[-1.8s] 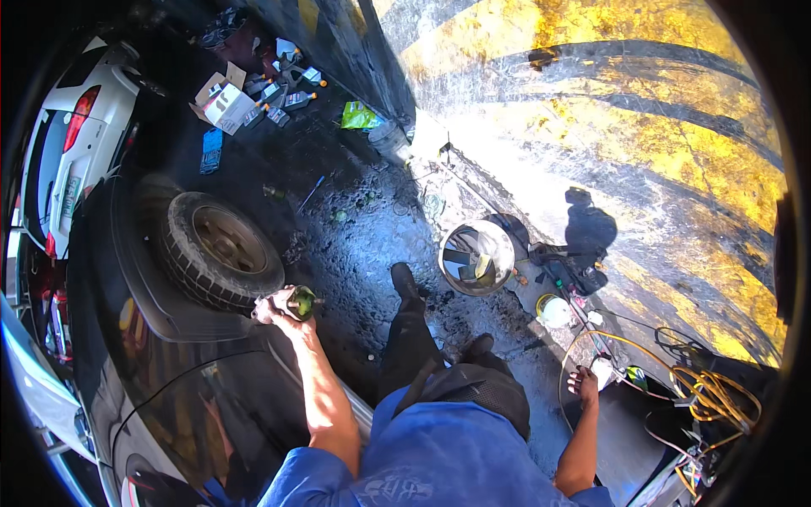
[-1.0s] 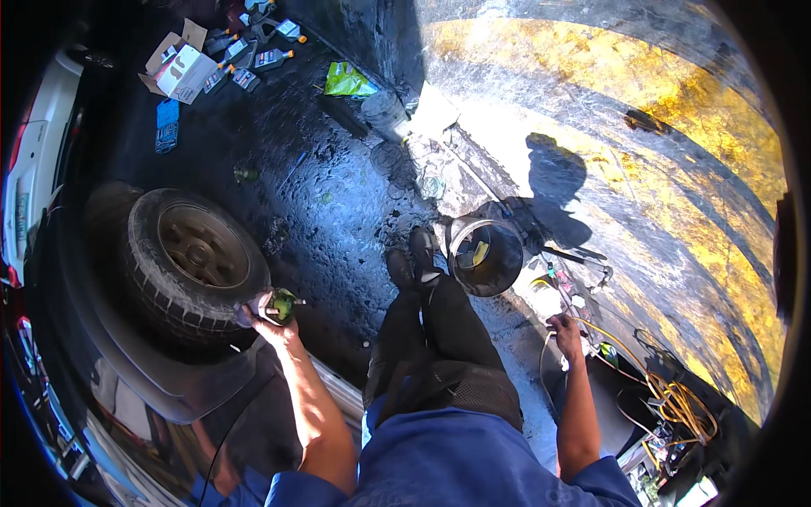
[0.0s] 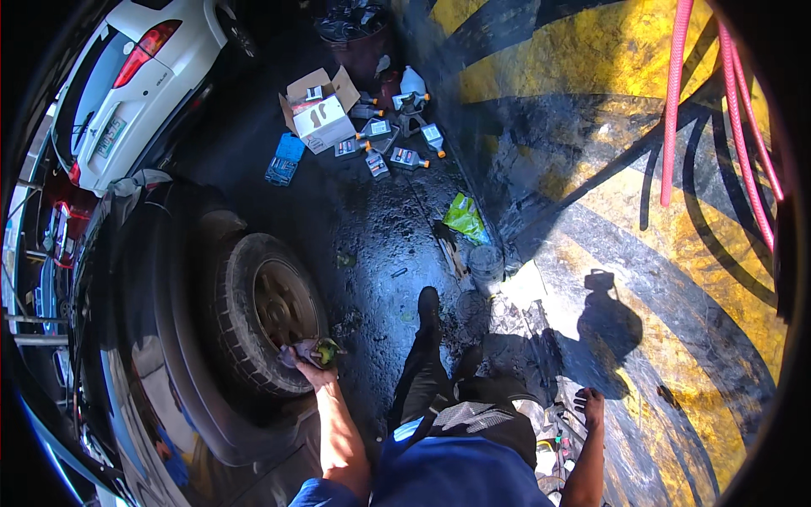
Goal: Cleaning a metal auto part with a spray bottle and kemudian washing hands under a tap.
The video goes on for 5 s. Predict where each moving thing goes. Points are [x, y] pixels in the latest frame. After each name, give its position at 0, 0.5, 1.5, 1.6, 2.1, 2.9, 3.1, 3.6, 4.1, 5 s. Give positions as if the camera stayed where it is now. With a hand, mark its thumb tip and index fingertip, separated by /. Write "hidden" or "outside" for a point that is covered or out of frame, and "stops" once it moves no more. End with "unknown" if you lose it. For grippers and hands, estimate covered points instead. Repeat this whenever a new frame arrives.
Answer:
metal pipe housing auto part: [316, 352] [310, 304] [342, 237] [352, 234] [397, 266] [472, 293] [484, 302] [509, 361] [532, 419] [524, 469]
left hand: [290, 346]/[305, 337] [287, 297]/[303, 290] [321, 216]/[338, 219] [333, 211]/[351, 214] [381, 239]/[398, 249] [471, 263]/[481, 278] [490, 273]/[499, 285] [522, 373]/[518, 332] [547, 407]/[546, 410] [538, 464]/[539, 458]
right hand: [585, 387]/[579, 393] [579, 352]/[573, 349] [530, 426]/[525, 425] [514, 442]/[509, 439] [425, 496]/[420, 493] [424, 503]/[421, 498] [413, 496]/[409, 492] outside outside outside

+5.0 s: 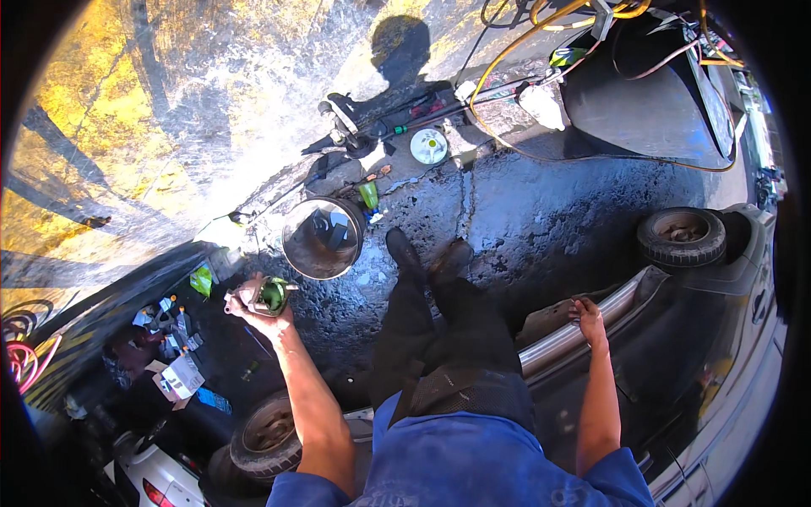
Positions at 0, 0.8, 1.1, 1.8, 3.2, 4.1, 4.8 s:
metal pipe housing auto part: [264, 295] [350, 235] [392, 216] [391, 203] [405, 184] [409, 178] [420, 181]
left hand: [233, 297]/[244, 282] [325, 229]/[343, 217] [379, 210]/[392, 205] [377, 194]/[383, 192] [401, 178]/[402, 178] [417, 179]/[402, 177] [419, 182]/[409, 173]
right hand: [576, 299]/[572, 299] [508, 199]/[505, 198] [461, 194]/[460, 193] [416, 183]/[415, 180] [437, 174]/[434, 169] [428, 172]/[422, 166] [443, 172]/[436, 165]

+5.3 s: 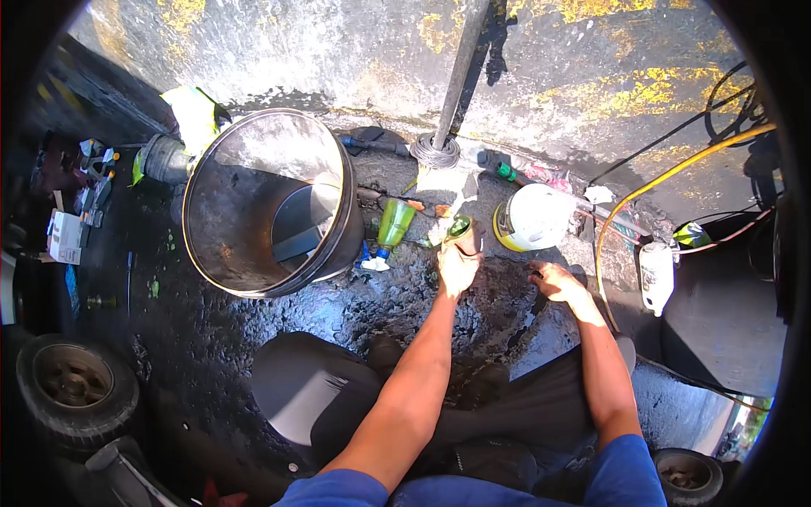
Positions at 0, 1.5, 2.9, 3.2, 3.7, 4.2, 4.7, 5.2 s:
metal pipe housing auto part: [459, 236] [463, 279] [448, 246] [443, 247] [435, 245] [440, 240] [439, 241] [442, 234]
green spray bottle: [392, 228] [495, 204] [504, 295] [495, 309] [496, 321] [494, 328] [487, 328] [484, 323]
left hand: [478, 255]/[461, 230] [463, 263]/[461, 266] [438, 223]/[455, 228] [432, 224]/[453, 233] [418, 223]/[445, 223] [420, 219]/[444, 215] [419, 218]/[445, 220] [426, 213]/[449, 217]
right hand: [531, 278]/[530, 265] [500, 186]/[514, 172] [471, 279]/[481, 271] [469, 274]/[478, 266] [468, 274]/[476, 268] [467, 278]/[476, 278] [462, 273]/[469, 272] [459, 267]/[472, 263]

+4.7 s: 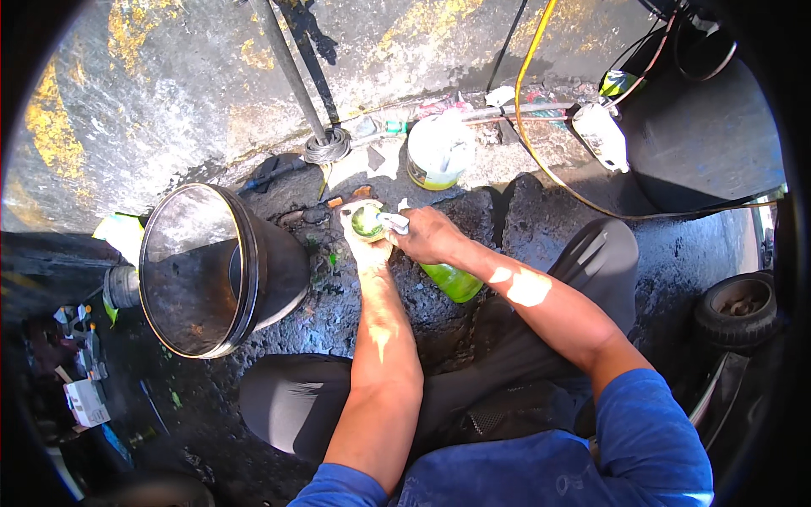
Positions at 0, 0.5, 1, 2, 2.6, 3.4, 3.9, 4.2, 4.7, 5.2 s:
metal pipe housing auto part: [366, 221] [367, 213] [372, 206] [378, 209] [358, 193] [387, 194] [385, 197] [381, 199] [370, 194] [376, 191]
green spray bottle: [446, 271] [441, 269] [445, 262] [458, 258] [458, 234] [462, 240] [465, 248] [463, 252] [447, 249] [449, 249]
left hand: [338, 212]/[362, 200] [342, 204]/[363, 195] [347, 198]/[366, 186] [358, 195]/[377, 187] [381, 198]/[341, 197] [395, 211]/[376, 187] [389, 210]/[368, 189] [378, 202]/[357, 187] [388, 199]/[347, 186] [381, 196]/[353, 187]
right hand: [391, 236]/[401, 231] [386, 233]/[400, 222] [396, 230]/[408, 216] [409, 230]/[422, 222] [409, 205]/[414, 185] [413, 205]/[427, 191] [409, 214]/[421, 205] [401, 217]/[411, 210] [395, 211]/[402, 204] [398, 211]/[409, 203]

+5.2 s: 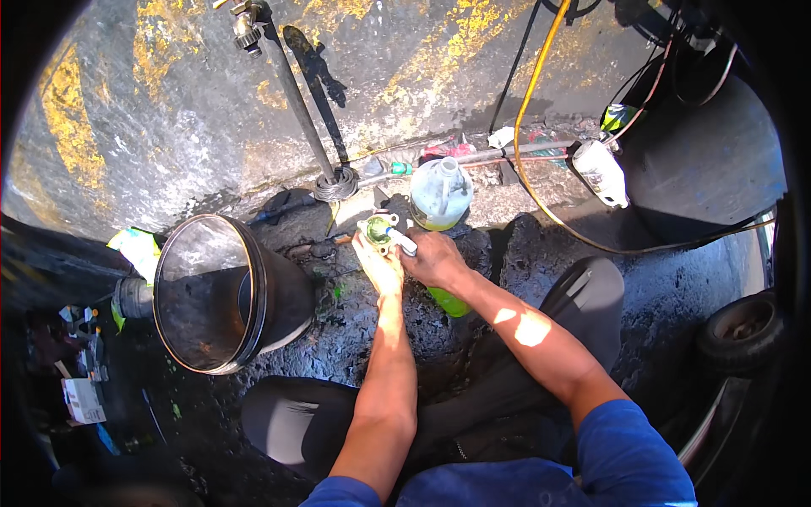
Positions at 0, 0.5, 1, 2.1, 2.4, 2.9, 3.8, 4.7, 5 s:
metal pipe housing auto part: [378, 232] [385, 231] [379, 246] [379, 251] [380, 249] [400, 254] [400, 266] stops
green spray bottle: [442, 289] [446, 287] [450, 281] [447, 287] [497, 255] [531, 215] stops
left hand: [384, 236]/[358, 226] [393, 249]/[369, 228] [378, 232]/[368, 226] [354, 238]/[371, 231] [396, 253]/[363, 255] [411, 262]/[381, 263] [224, 129]/[248, 122] [248, 1]/[248, 5] [204, 57]/[219, 47]
right hand: [398, 252]/[408, 245] [404, 247]/[418, 238] [408, 243]/[411, 235] [407, 269]/[406, 248] [493, 220]/[491, 218] [536, 205]/[539, 206] [432, 104]/[409, 117] [325, 125]/[304, 132] [327, 128]/[307, 129]

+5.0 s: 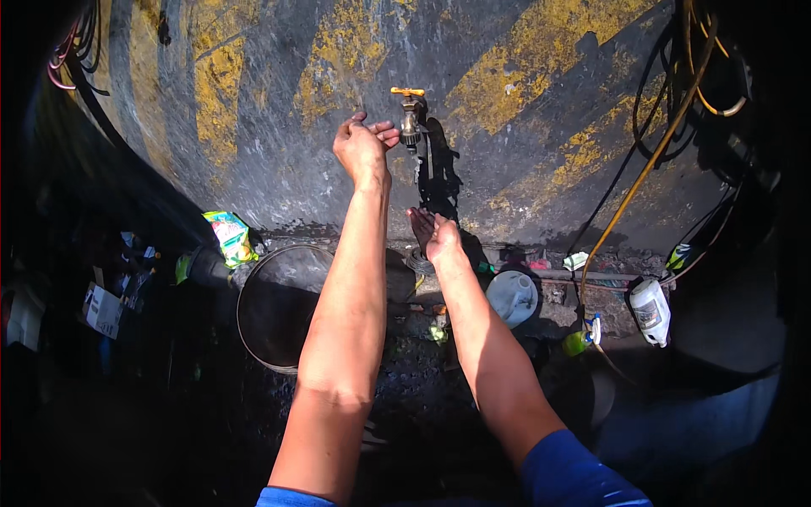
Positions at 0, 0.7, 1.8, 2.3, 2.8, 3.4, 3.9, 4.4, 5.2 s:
small pale sponge: hidden hidden [358, 328] [358, 328] hidden hidden hidden [449, 251] [431, 259]
left hand: [363, 123]/[377, 119] [421, 212]/[423, 209] [430, 195]/[439, 203] [315, 328]/[310, 332] [346, 347]/[348, 346] [426, 248]/[432, 222] [438, 226]/[450, 231] [422, 241]/[443, 241] [418, 241]/[433, 245]
right hand: [438, 215]/[422, 210] [436, 214]/[411, 217] [439, 206]/[437, 218] [446, 249]/[437, 254] [461, 287]/[452, 291] [451, 222]/[440, 222] [461, 241]/[455, 241] [449, 263]/[448, 251] [434, 273]/[431, 259]

